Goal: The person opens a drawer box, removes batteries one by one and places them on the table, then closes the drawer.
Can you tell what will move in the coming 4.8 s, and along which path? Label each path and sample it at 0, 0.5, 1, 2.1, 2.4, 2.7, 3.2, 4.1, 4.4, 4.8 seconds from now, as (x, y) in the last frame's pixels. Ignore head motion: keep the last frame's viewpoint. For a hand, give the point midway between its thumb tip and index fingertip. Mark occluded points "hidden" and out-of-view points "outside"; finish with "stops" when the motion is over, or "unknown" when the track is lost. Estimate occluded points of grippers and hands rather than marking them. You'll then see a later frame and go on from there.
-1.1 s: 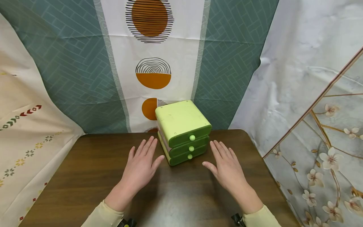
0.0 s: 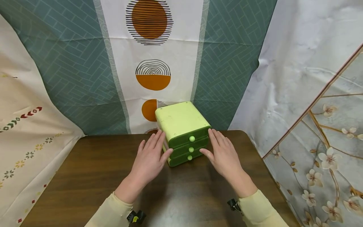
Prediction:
green drawer with round knob: (191, 137) (191, 137) (191, 138) (188, 139) (187, 139) (185, 140) (183, 140) (180, 140) stops
right hand: (204, 141) (203, 135) (202, 133) (200, 136) (199, 138) (197, 139) (196, 141) (193, 143) stops

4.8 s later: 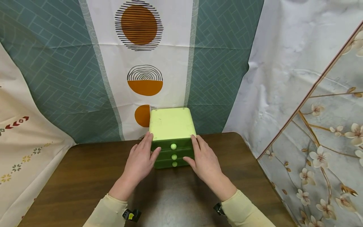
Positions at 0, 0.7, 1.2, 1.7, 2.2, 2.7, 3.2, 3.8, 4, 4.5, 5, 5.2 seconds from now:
right hand: (186, 147) (187, 146) (187, 145) (185, 145) (180, 147) (176, 151) (171, 150) (168, 149) stops

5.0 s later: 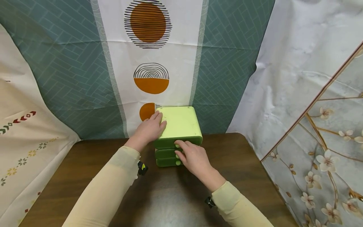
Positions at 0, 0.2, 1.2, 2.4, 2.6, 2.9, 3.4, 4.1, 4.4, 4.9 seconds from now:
green drawer with round knob: (178, 142) (178, 143) (178, 144) (178, 147) (178, 148) (179, 149) (179, 150) (180, 152) stops
right hand: (173, 148) (173, 149) (174, 150) (175, 156) (175, 157) (175, 159) (176, 162) (176, 167) (176, 169) (176, 172)

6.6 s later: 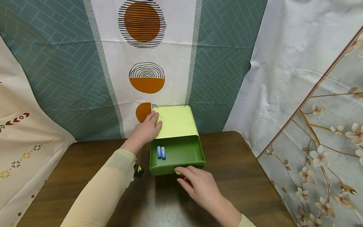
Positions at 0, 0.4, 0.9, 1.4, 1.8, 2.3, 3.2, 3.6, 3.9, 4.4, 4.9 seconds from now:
right hand: (174, 177) (175, 177) (178, 175) (178, 166) (176, 160) (174, 151) (167, 149) (165, 151) (164, 152) stops

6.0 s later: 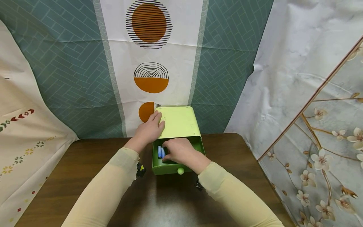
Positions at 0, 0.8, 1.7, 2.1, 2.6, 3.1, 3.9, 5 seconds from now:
blue battery: (163, 153) (165, 152) (172, 150) (176, 148) (184, 148) (193, 148) (209, 147) (218, 149)
right hand: (162, 156) (163, 157) (170, 155) (176, 155) (183, 152) (190, 151) (207, 151) (216, 152)

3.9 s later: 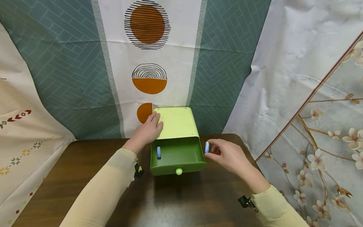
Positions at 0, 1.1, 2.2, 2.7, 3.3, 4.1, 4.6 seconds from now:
blue battery: (207, 148) (216, 150) (211, 149) (209, 150) (209, 151) stops
right hand: (205, 152) (214, 152) (210, 152) (207, 151) (208, 154) (206, 152) (205, 151)

